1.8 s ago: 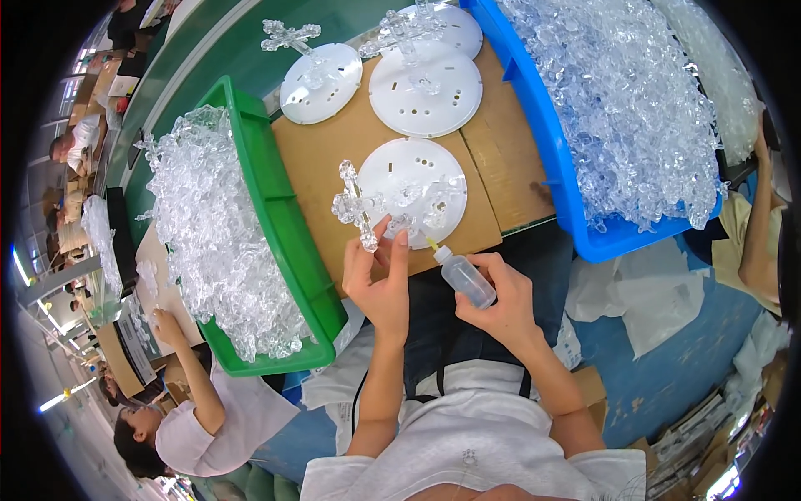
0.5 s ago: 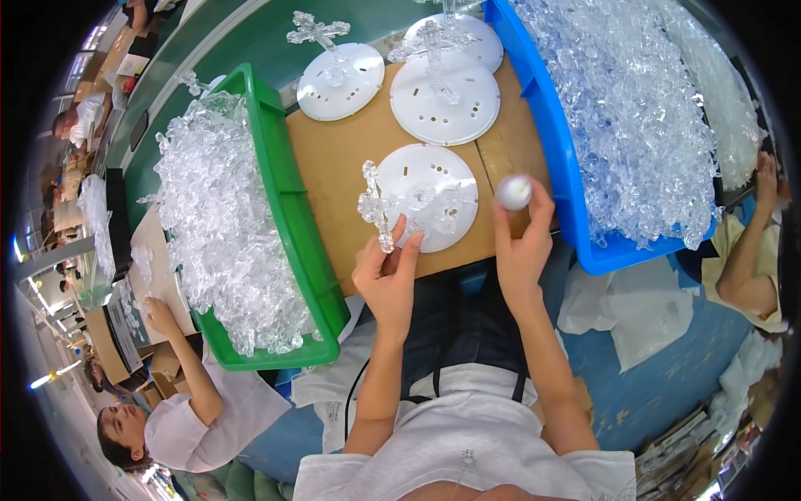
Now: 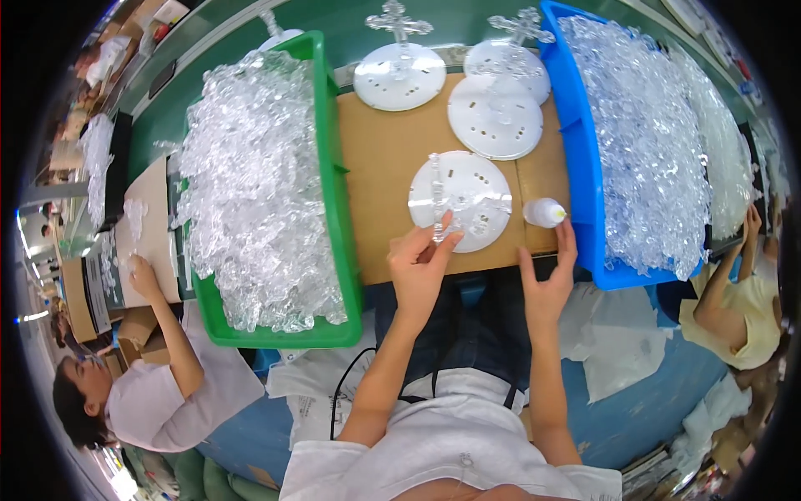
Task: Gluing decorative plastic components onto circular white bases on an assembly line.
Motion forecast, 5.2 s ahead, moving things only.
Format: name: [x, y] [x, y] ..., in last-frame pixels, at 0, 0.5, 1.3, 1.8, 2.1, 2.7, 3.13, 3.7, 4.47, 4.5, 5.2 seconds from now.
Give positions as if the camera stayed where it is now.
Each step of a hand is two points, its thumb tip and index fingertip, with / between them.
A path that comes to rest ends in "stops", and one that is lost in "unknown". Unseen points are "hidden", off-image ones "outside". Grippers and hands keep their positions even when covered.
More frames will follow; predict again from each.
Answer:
round white base with clear cross: [459, 200] [456, 202] [454, 206] [440, 209] [397, 137] outside outside stops
round white base with clear cross: [283, 40] [283, 40] [283, 40] [283, 40] [283, 40] [283, 40] outside [415, 182] [441, 196] stops
clear plastic figurine: hidden hidden hidden hidden hidden hidden hidden hidden [474, 209] [469, 209] [436, 206]
left hand: [452, 236]/[440, 212] [441, 252]/[441, 229] [450, 257]/[443, 233] [449, 256]/[443, 233] [434, 259]/[418, 231] [430, 254]/[421, 233] [435, 245]/[425, 223] [455, 251]/[437, 215] [464, 266]/[460, 232] stops
right hand: [525, 248]/[565, 220] [542, 228]/[573, 213] [477, 243]/[481, 226] [477, 211]/[445, 190] [510, 95]/[496, 87] outside outside [320, 87]/[299, 72] [485, 222]/[487, 191] [477, 221]/[480, 190] [431, 220]/[437, 196]

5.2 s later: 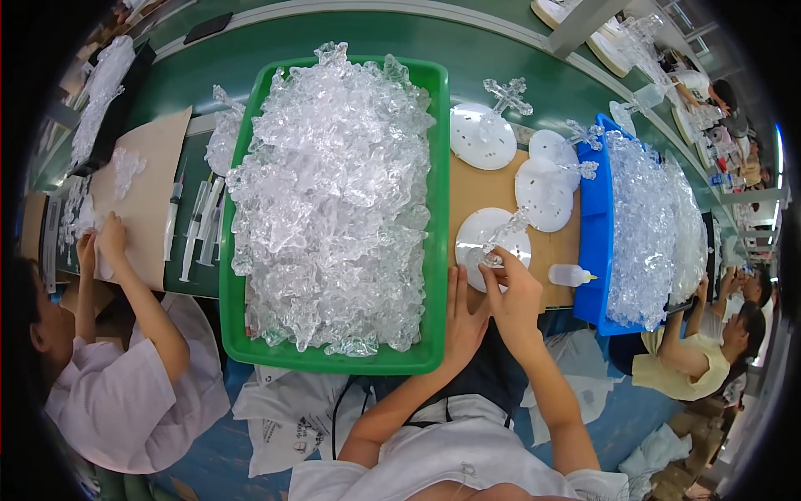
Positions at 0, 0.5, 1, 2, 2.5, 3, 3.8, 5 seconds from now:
small glue bottle with yellow nozzle: [569, 276] [569, 276] [569, 276] [569, 276] [569, 276] [569, 276] [569, 276] [531, 325]
clear plastic figurine: [491, 257] [496, 256] [469, 254] stops
small clear plastic ornament: hidden hidden hidden hidden [509, 281] [484, 268] stops
left hand: [489, 313]/[490, 282] [495, 312]/[497, 282] [489, 318]/[486, 284] [483, 316]/[483, 283] [484, 316]/[478, 284] [479, 316]/[482, 275] [472, 313]/[479, 278] [483, 311]/[488, 277]
right hand: [482, 267]/[492, 248] [490, 268]/[499, 248] [617, 253]/[618, 234] [613, 262]/[618, 230] [513, 291]/[534, 274] [493, 285]/[500, 269] [548, 293]/[573, 286] [508, 328]/[524, 318]

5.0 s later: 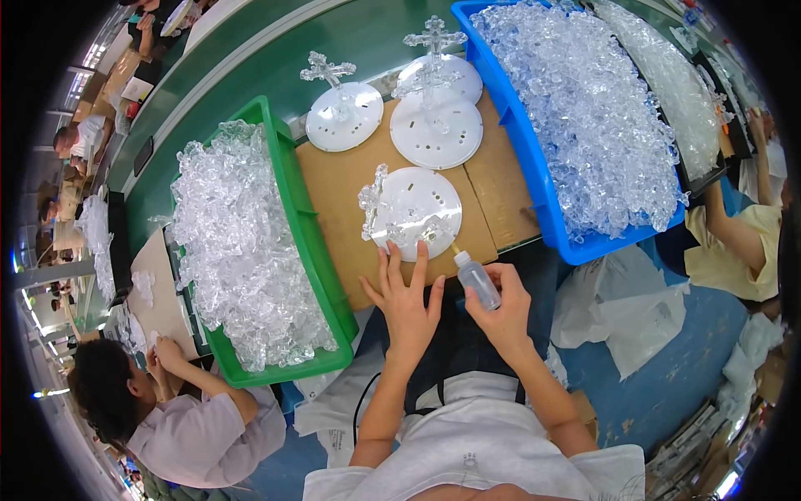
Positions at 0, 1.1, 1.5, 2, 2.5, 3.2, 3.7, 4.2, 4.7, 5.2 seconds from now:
small glue bottle with yellow nozzle: [477, 282] [472, 289] [477, 292] [467, 284] [467, 282] [464, 292] [488, 302] stops
round white base with clear cross: [416, 213] [416, 213] [428, 214] [423, 217] [419, 220] [429, 218] [444, 222] stops
clear plastic figurine: [400, 230] [400, 230] [415, 232] [411, 232] [405, 237] [419, 233] [443, 243] stops
small clear plastic ornament: [431, 232] [431, 232] [448, 226] [438, 236] [435, 236] [450, 225] [471, 218] stops
left hand: [438, 279]/[421, 244] [438, 283]/[420, 249] [419, 269]/[406, 251] [417, 249]/[401, 231] [411, 252]/[396, 233] [398, 260]/[392, 239] [450, 275]/[438, 268] stops
right hand: [467, 290]/[483, 272] [465, 298]/[479, 280] [471, 301]/[483, 282] [457, 296]/[470, 277] [454, 298]/[469, 282] [459, 306]/[469, 286] [486, 314]/[498, 296] stops

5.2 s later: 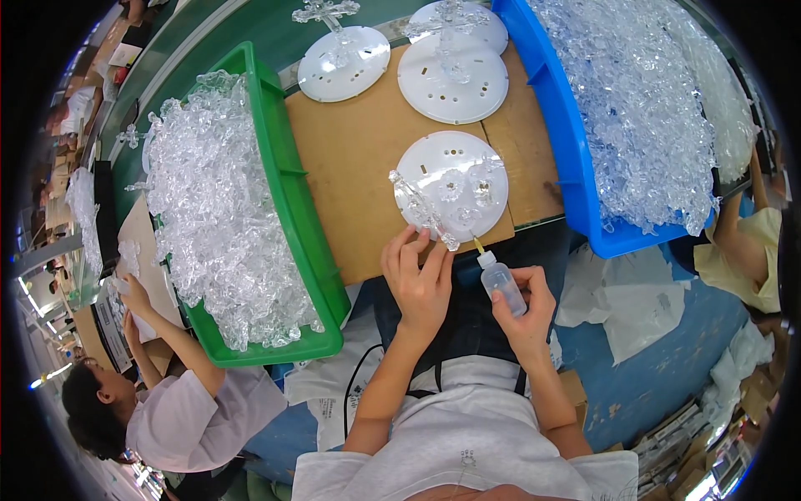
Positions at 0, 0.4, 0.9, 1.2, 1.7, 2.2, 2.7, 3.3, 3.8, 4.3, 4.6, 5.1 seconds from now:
small glue bottle with yellow nozzle: [502, 284] [502, 281] [528, 183] [517, 160] stops
round white base with clear cross: [451, 184] [450, 184] [441, 181] [441, 181] [441, 181] [428, 189] outside outside stops
round white base with clear cross: [148, 153] [148, 153] [148, 153] [148, 153] [148, 153] [148, 153] [148, 153] [176, 43] [193, 227] [372, 190] [373, 187] [389, 196]
clear plastic figurine: hidden hidden hidden hidden hidden hidden hidden hidden hidden hidden [203, 100] [391, 148]
right hand: [494, 291]/[509, 277] [495, 288]/[510, 275] [506, 197]/[534, 175] [500, 171]/[533, 153] [497, 225]/[530, 191] [433, 197]/[433, 175] outside [262, 7]/outside [384, 99]/[376, 79] [194, 104]/[199, 86] [201, 105]/[208, 91] [377, 80]/[391, 93]

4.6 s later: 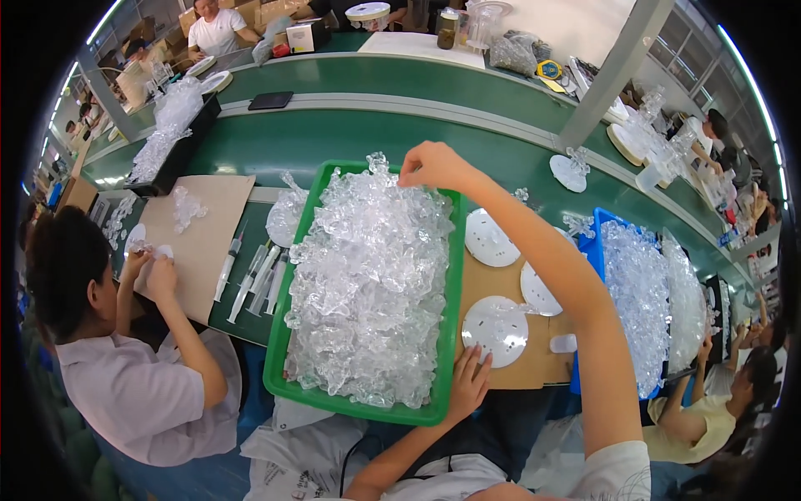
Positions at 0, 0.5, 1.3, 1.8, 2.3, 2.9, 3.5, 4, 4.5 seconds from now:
clear plastic figurine: [402, 183] [553, 322] [501, 345] [513, 348] [500, 344] [516, 351] [511, 354] [505, 349] [522, 357]
left hand: [487, 377]/[491, 355] [497, 389]/[500, 368] [491, 393]/[496, 366] [494, 398]/[499, 371] [492, 396]/[500, 371] [494, 395]/[501, 372] [496, 401]/[504, 378] [500, 394]/[504, 370] [503, 399]/[511, 378]
right hand: [402, 186]/[407, 179] [568, 293]/[563, 299] [502, 356]/[508, 339] [514, 356]/[522, 341] [497, 353]/[507, 337] [514, 357]/[526, 344] [511, 359]/[526, 344] [504, 354]/[516, 343] [521, 365]/[539, 351]

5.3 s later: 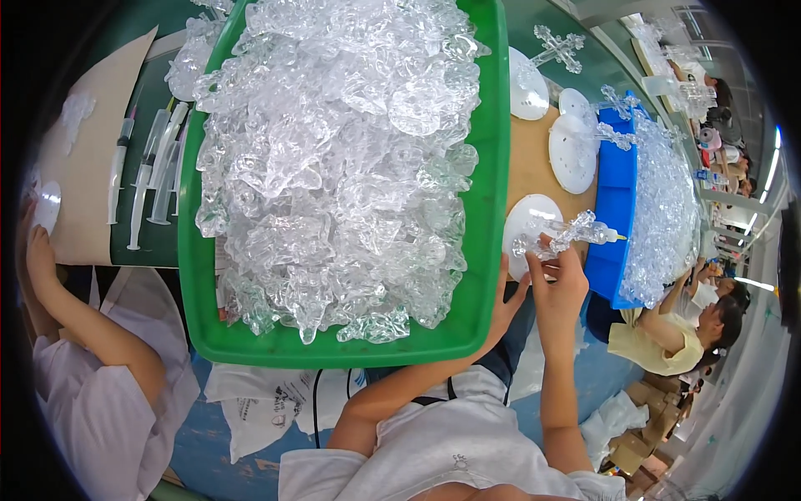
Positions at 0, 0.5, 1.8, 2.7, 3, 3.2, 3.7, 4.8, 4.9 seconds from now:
small glue bottle with yellow nozzle: [599, 234] [599, 234] [599, 234] [599, 234] [599, 234] [599, 234] [599, 234] [569, 300] [568, 299]
clear plastic figurine: [532, 244] [503, 211] [490, 210] stops
small clear plastic ornament: hidden hidden [503, 238] [501, 233] [490, 229] [492, 226] [477, 220] stops
left hand: [506, 293]/[525, 272] [499, 278]/[507, 240] [491, 272]/[499, 238] [497, 277]/[500, 237] [493, 276]/[500, 235] [490, 273]/[500, 235] [481, 267]/[490, 229] [500, 273]/[511, 241] [500, 273]/[512, 241]
right hand: [532, 256]/[546, 238] [511, 224]/[525, 216] [527, 262]/[540, 253] [524, 233]/[531, 242] [518, 234]/[526, 244] [520, 234]/[529, 242] [554, 229]/[581, 227] [524, 302]/[539, 284] [523, 301]/[539, 284]

